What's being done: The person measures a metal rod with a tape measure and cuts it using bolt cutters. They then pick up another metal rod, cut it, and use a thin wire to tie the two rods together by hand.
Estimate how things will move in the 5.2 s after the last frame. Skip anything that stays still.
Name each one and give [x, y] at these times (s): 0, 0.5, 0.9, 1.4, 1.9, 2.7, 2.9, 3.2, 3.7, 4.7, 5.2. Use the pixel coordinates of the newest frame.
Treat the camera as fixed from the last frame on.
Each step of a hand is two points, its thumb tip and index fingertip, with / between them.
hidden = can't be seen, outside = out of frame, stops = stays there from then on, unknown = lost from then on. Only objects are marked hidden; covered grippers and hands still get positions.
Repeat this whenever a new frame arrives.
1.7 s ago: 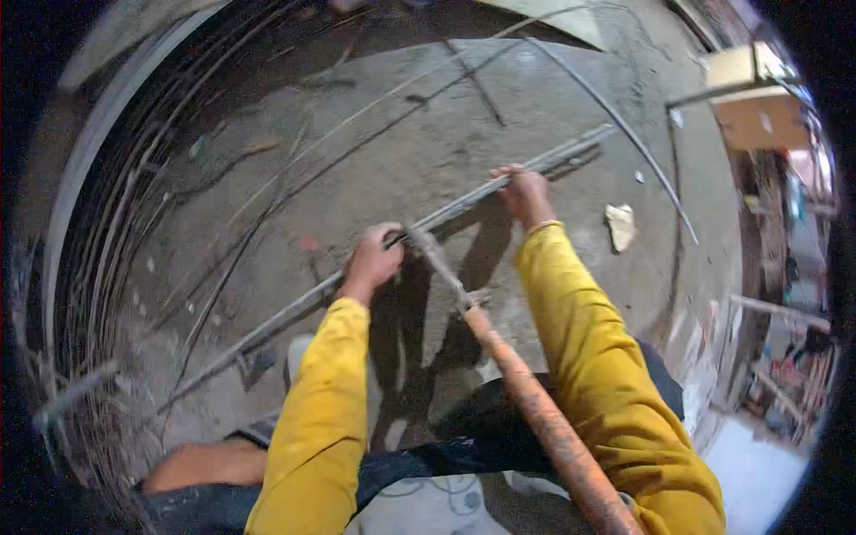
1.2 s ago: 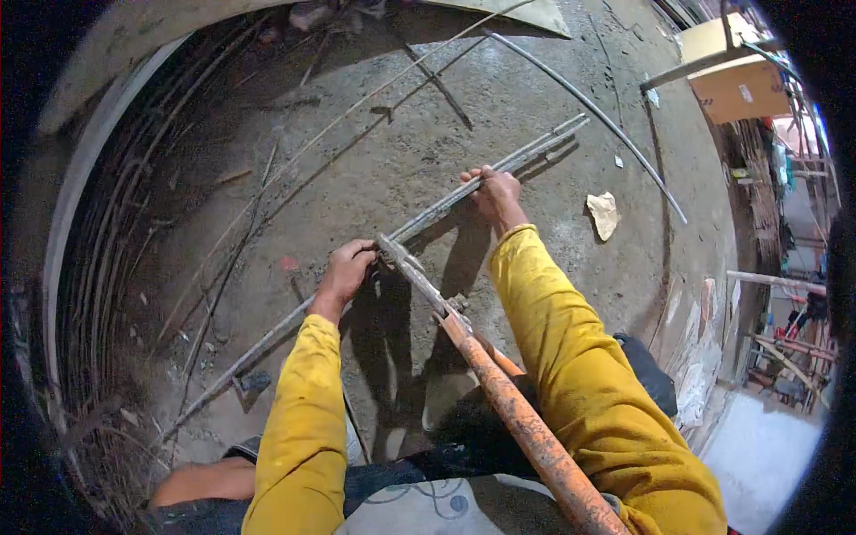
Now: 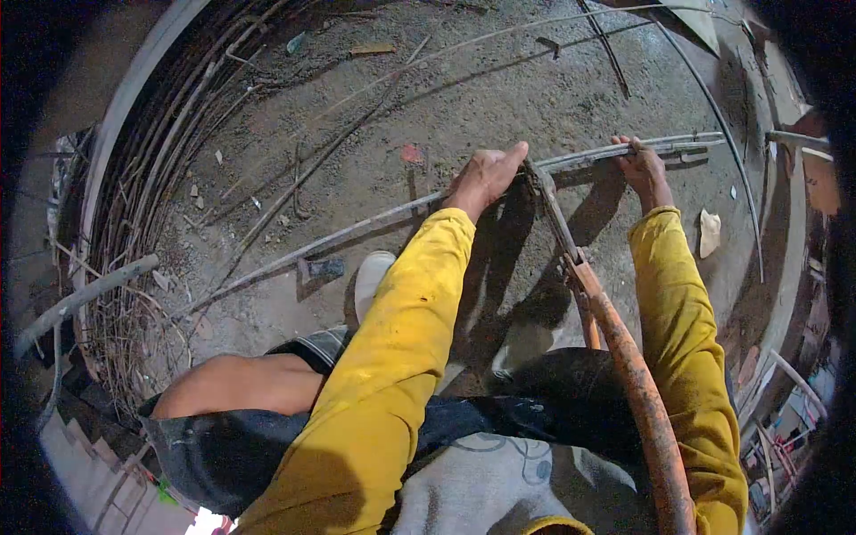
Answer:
long steel rebar rod: [441, 197] [466, 193] [482, 184] [483, 188] [481, 187] [488, 186] [488, 186] [480, 191] [480, 191] [484, 190] [487, 187]
short steel rebar rod: [629, 144] [627, 149] [627, 146] [628, 147] [673, 193] [754, 225] [754, 225] [707, 192] [683, 185] [654, 162] [644, 159]
right hand: [636, 137]/[626, 135] [623, 146]/[616, 140] [631, 139]/[627, 140] [631, 144]/[632, 155] [725, 105]/[719, 110] unknown

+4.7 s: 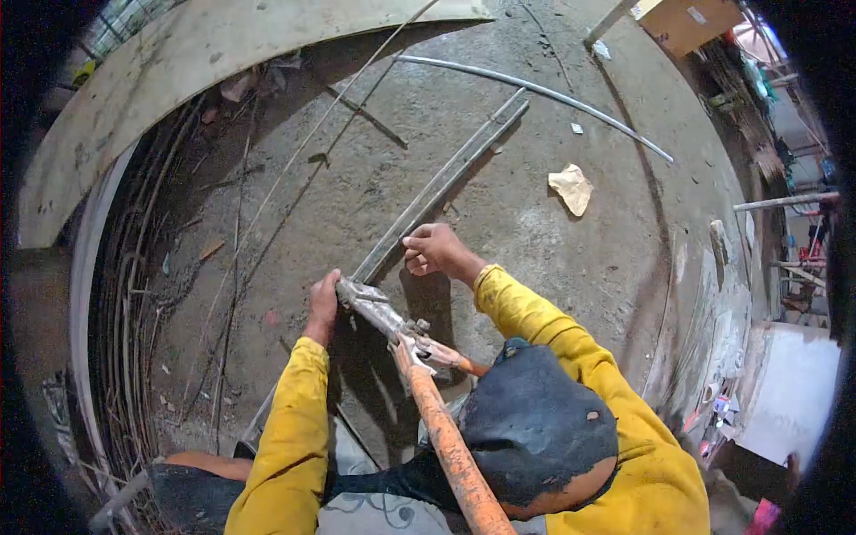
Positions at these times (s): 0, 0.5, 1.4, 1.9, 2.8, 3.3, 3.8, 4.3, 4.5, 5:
short steel rebar rod: [452, 185] [450, 185] [467, 139] [411, 111] [424, 178] [420, 174] [411, 187] [423, 178] stops
left hand: [335, 270]/[343, 285] [336, 269]/[343, 286] [333, 268]/[338, 286] [324, 264]/[342, 274] [337, 280]/[340, 289] [342, 286]/[342, 288] [334, 289]/[341, 286] [339, 282]/[342, 283] stops
right hand: [404, 240]/[409, 246] [428, 215]/[439, 220] [444, 166]/[447, 167] [404, 118]/[413, 120] [407, 188]/[416, 194] [397, 186]/[404, 192] [392, 198]/[399, 202] [402, 192]/[417, 202] [406, 193]/[421, 196] [401, 195]/[407, 184]

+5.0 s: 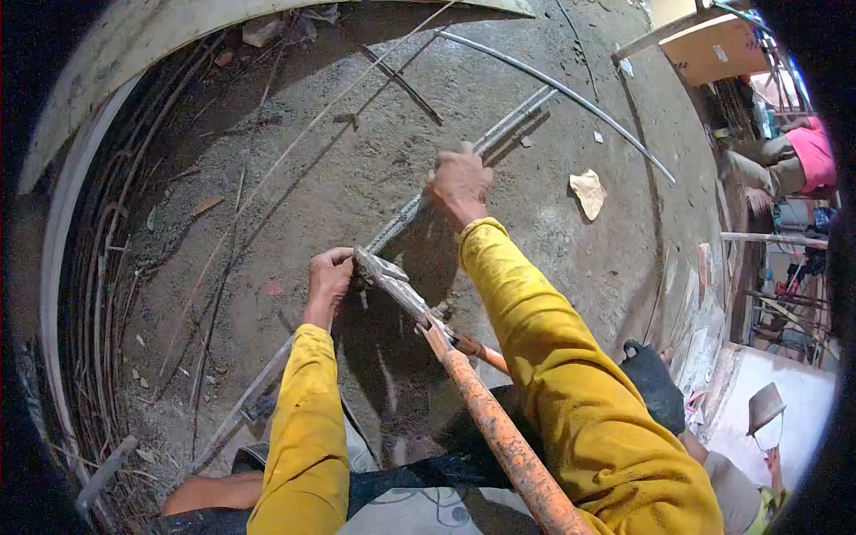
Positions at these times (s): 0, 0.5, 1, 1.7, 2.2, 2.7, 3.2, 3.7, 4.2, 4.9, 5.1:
short steel rebar rod: [461, 160] [454, 167] [459, 162] [467, 163] [470, 159] [475, 153] [479, 153] [478, 155] [468, 157] [478, 153] [477, 153]
right hand: [436, 172]/[443, 161] [440, 179]/[443, 174] [445, 171]/[448, 165] [471, 138]/[481, 140] [468, 153]/[472, 157] [472, 138]/[467, 141] [468, 142]/[466, 148] [478, 136]/[472, 148] [475, 141]/[475, 152] [481, 135]/[487, 140] [485, 135]/[492, 138]

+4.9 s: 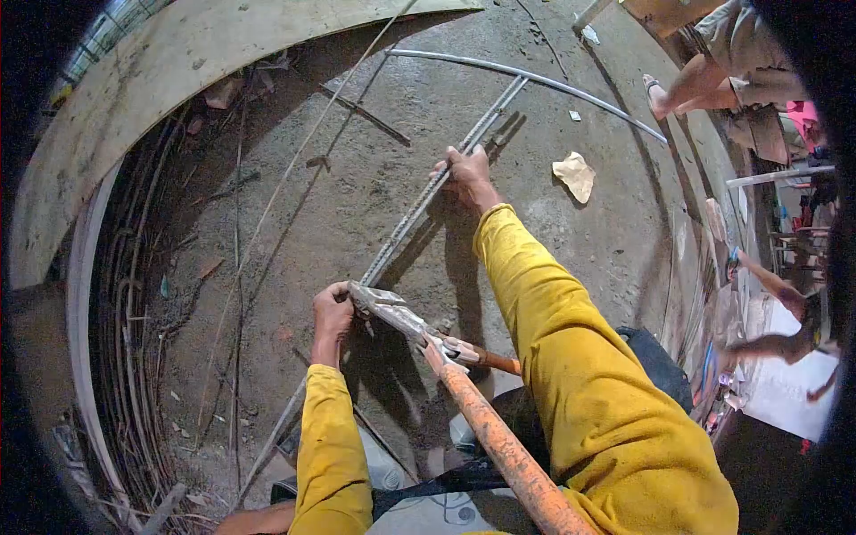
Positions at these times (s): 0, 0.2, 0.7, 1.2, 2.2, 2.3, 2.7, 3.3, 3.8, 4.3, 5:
long steel rebar rod: [337, 325] [335, 324] [337, 325] [339, 323] [346, 312] [349, 310] [371, 277] [377, 269] [381, 261] stops
left hand: [356, 292]/[357, 286] [355, 294]/[356, 285] [353, 296]/[356, 286] [352, 298]/[355, 284] [363, 238]/[363, 232] [385, 228]/[382, 224] [416, 213]/[417, 231] [413, 212]/[419, 224] [423, 205]/[426, 218] [417, 208]/[417, 225] [417, 208]/[415, 224]
right hand: [448, 147]/[456, 150] [452, 145]/[460, 147] [461, 137]/[462, 144] stops

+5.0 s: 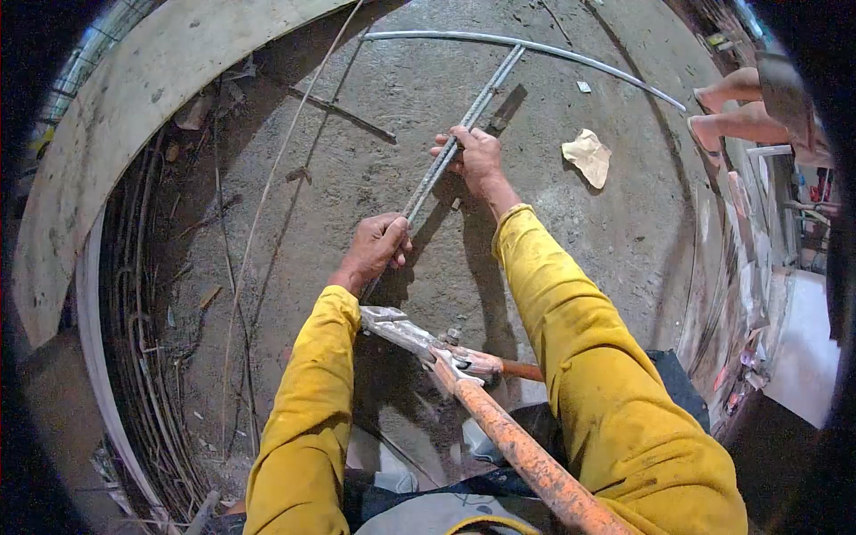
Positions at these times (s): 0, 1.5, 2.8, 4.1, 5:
orange-handled bolt cutters: [467, 384] [483, 382] [516, 359] [501, 254] [512, 257]
long steel rebar rod: [373, 277] [370, 290] [350, 295] [391, 342] [464, 359]
short steel rebar rod: [449, 147] [440, 158] [408, 194] [522, 141] [577, 187]
left hand: [406, 220]/[406, 237] [403, 223]/[400, 239] [392, 218]/[393, 234] [424, 280]/[417, 293] [475, 326]/[471, 321]

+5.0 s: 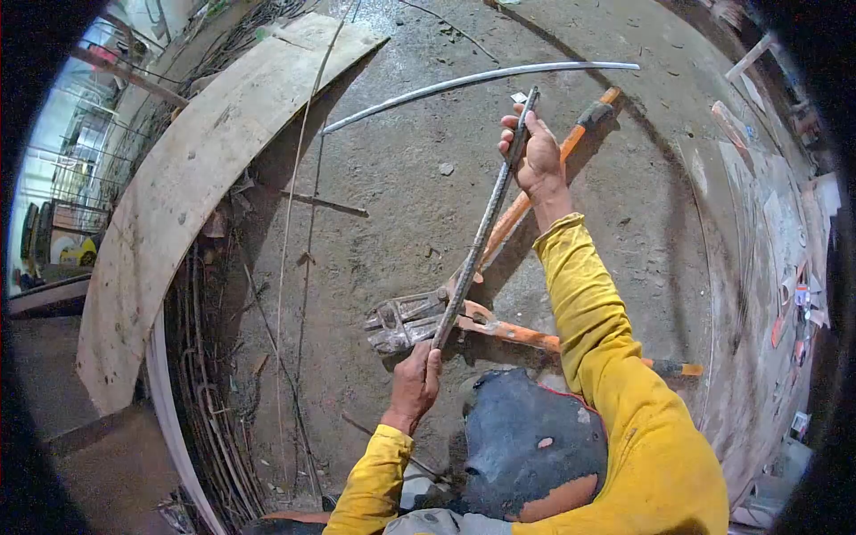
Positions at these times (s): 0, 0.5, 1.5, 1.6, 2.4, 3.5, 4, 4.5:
long steel rebar rod: [425, 377] [432, 379] [422, 409] [437, 406] [399, 419] [336, 477] [356, 461] [360, 447]
short steel rebar rod: [494, 207] [498, 216] [489, 263] [497, 271] [415, 290] [363, 359] [388, 339] [392, 326]
left hand: [435, 350]/[436, 347] [442, 357]/[447, 351] [449, 378]/[444, 379] [449, 379]/[445, 379] [385, 413]/[385, 414] [367, 453]/[362, 450] [379, 442]/[377, 441] [377, 437]/[374, 433]
right hand: [533, 112]/[517, 107] [536, 118]/[523, 115] [530, 136]/[523, 131] [537, 144]/[532, 139] [443, 136]/[444, 141] [376, 225]/[373, 245] [395, 223]/[396, 239] [401, 217]/[400, 233]

